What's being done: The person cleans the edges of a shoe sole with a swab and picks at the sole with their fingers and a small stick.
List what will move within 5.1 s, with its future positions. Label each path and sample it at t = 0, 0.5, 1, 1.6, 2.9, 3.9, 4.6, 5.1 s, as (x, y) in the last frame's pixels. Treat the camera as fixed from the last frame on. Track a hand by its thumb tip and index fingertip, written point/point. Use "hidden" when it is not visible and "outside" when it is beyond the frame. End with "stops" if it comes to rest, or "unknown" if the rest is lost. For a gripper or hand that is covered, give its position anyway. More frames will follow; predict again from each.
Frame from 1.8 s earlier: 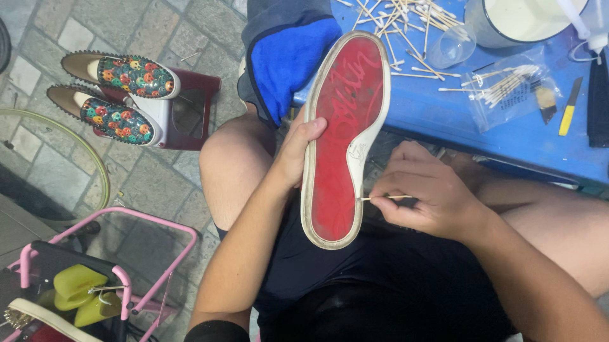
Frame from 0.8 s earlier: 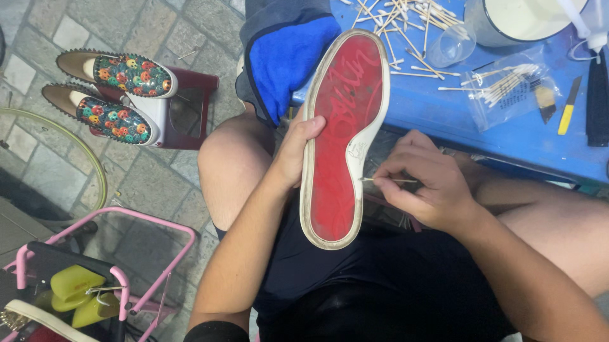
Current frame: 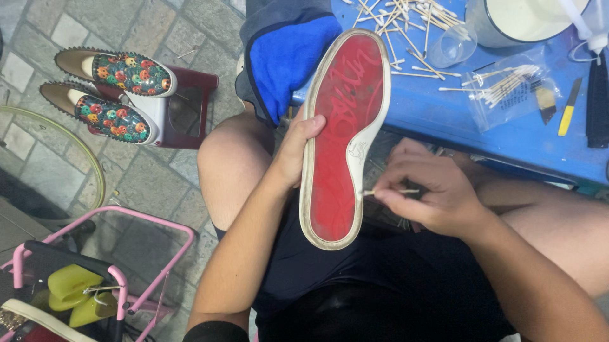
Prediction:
red-soled sneaker: (340, 139) (340, 138) (341, 139) (340, 138) (297, 126) (287, 77) (317, 99) (318, 100)
wooden cotton swab: (390, 192) (391, 179) (390, 178) (386, 180) hidden hidden hidden hidden
wooden cotton swab: hidden hidden hidden hidden hidden (487, 75) (473, 37) (452, 33)
left hand: (318, 119)/(338, 83) (318, 119)/(336, 82) (320, 119)/(338, 82) (321, 120)/(339, 84) (263, 126)/(297, 88) (248, 74)/(280, 36) (284, 100)/(308, 51) (287, 100)/(317, 59)
right hand: (380, 197)/(382, 192) (381, 184)/(382, 177) (381, 186)/(381, 179) (377, 189)/(377, 180) (493, 47)/(494, 40) (481, 81)/(485, 81) (476, 42)/(478, 19) (449, 40)/(459, 29)

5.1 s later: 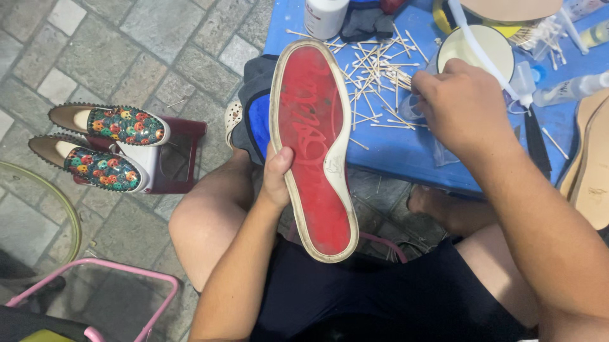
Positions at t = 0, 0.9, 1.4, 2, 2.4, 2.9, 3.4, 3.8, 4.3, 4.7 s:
red-soled sneaker: (312, 150) (315, 139) stops
wooden cotton swab: (419, 97) (371, 189) (373, 197) (373, 191) (371, 195) (372, 199) (371, 189) (373, 191) (374, 206) (376, 208)
left hand: (286, 151)/(309, 116) (289, 133)/(302, 97) stops
right hand: (417, 102)/(423, 94) (376, 192)/(373, 182) (370, 202)/(369, 192) (367, 196)/(365, 190) (366, 199)/(364, 195) (367, 203)/(365, 200) (366, 195)/(363, 192) (368, 195)/(367, 191) (370, 211)/(369, 207) (372, 212)/(370, 209)

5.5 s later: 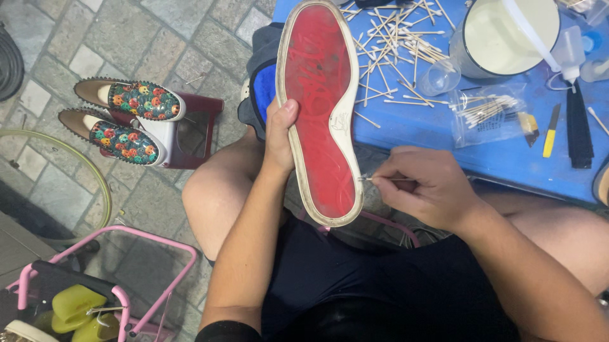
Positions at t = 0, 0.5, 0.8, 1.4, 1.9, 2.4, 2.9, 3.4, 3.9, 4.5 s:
red-soled sneaker: (319, 112) (319, 112) (318, 113) (316, 113) (314, 112) (311, 119) (325, 129) (321, 131) (318, 126) (316, 120)
wooden cotton swab: (386, 179) (384, 193) (385, 194) (384, 196) (386, 186) (466, 105) (469, 95) (452, 79) (454, 115) (392, 192)
left hand: (289, 104)/(308, 71) (288, 104)/(307, 71) (289, 104)/(306, 71) (286, 105)/(307, 73) (284, 103)/(305, 76) (282, 118)/(304, 86) (296, 149)/(318, 93) (295, 140)/(315, 92) (289, 133)/(309, 91) (284, 117)/(300, 82)
right hand: (382, 186)/(380, 182) (378, 197)/(379, 194) (379, 198)/(381, 194) (379, 199)/(384, 199) (380, 190)/(379, 186) (462, 105)/(469, 99) (479, 103)/(481, 100) (468, 97)/(458, 89) (460, 122)/(465, 119) (401, 202)/(395, 184)

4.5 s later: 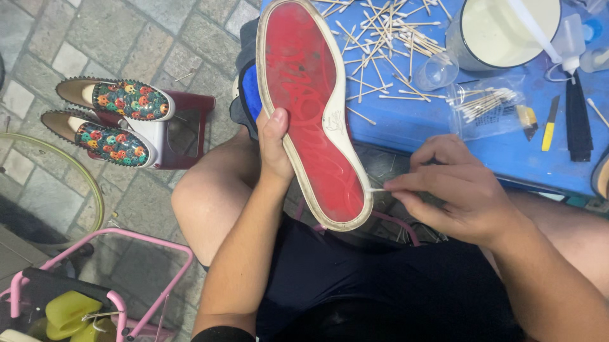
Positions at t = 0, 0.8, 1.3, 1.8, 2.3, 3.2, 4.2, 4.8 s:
wooden cotton swab: (390, 189) (391, 187) (395, 197) (397, 202) (396, 204) (395, 201) (456, 86) (436, 77)
right hand: (400, 199)/(394, 181) (400, 196)/(395, 181) (397, 201)/(394, 189) (397, 201)/(394, 191) (396, 202)/(393, 192) (397, 204)/(393, 192) (460, 91)/(464, 87) (439, 74)/(450, 76)

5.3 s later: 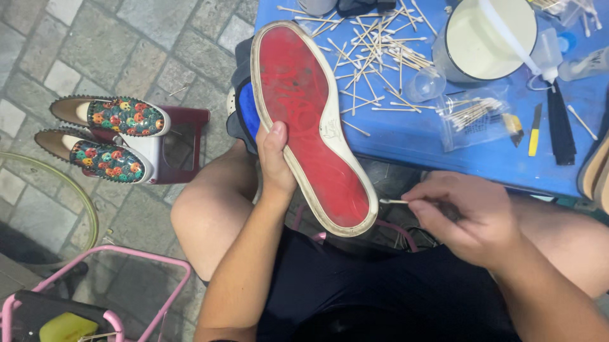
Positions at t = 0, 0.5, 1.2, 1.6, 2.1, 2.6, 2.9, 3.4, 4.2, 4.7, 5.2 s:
wooden cotton swab: (405, 201) (405, 213) (403, 211) (402, 209) (402, 219) (404, 217) (404, 220) (400, 223) (399, 229) stops
right hand: (412, 203)/(410, 193) (402, 209)/(405, 202) (400, 209)/(404, 204) (404, 209)/(408, 202) (397, 218)/(403, 210) (398, 213)/(404, 207) (397, 217)/(404, 210) (396, 220)/(401, 215) (394, 224)/(400, 221) stops

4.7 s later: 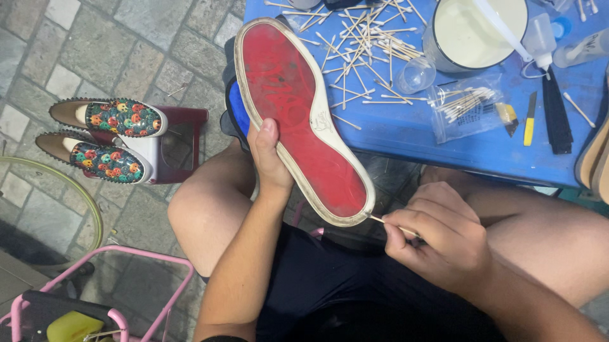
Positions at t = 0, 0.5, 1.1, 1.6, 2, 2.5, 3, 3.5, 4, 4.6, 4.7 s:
red-soled sneaker: (300, 123) (300, 123) (300, 121) (291, 129) (246, 184) (253, 207) (253, 209) (251, 223) (262, 220) stops
wooden cotton swab: (390, 224) (391, 224) (399, 215) (392, 208) (398, 198) (372, 195) (366, 193) hidden hidden hidden hidden
wooden cotton swab: hidden hidden hidden hidden hidden hidden hidden hidden hidden (446, 109) (460, 106)
left hand: (267, 124)/(275, 87) (267, 124)/(275, 87) (267, 123)/(275, 87) (254, 125)/(275, 93) (240, 216)/(236, 171) (220, 243)/(203, 210) (293, 252)/(269, 191) (283, 254)/(274, 188) (292, 252)/(298, 187) (290, 256)/(295, 193) (291, 256)/(296, 193)
right hand: (386, 221)/(392, 216) (386, 221)/(393, 218) (393, 210)/(398, 208) (403, 209)/(396, 207) (408, 194)/(400, 201) (383, 185)/(371, 191) (378, 187)/(369, 192) (429, 118)/(433, 112) (441, 108)/(434, 95) (447, 113)/(453, 105) (458, 109)/(465, 106)

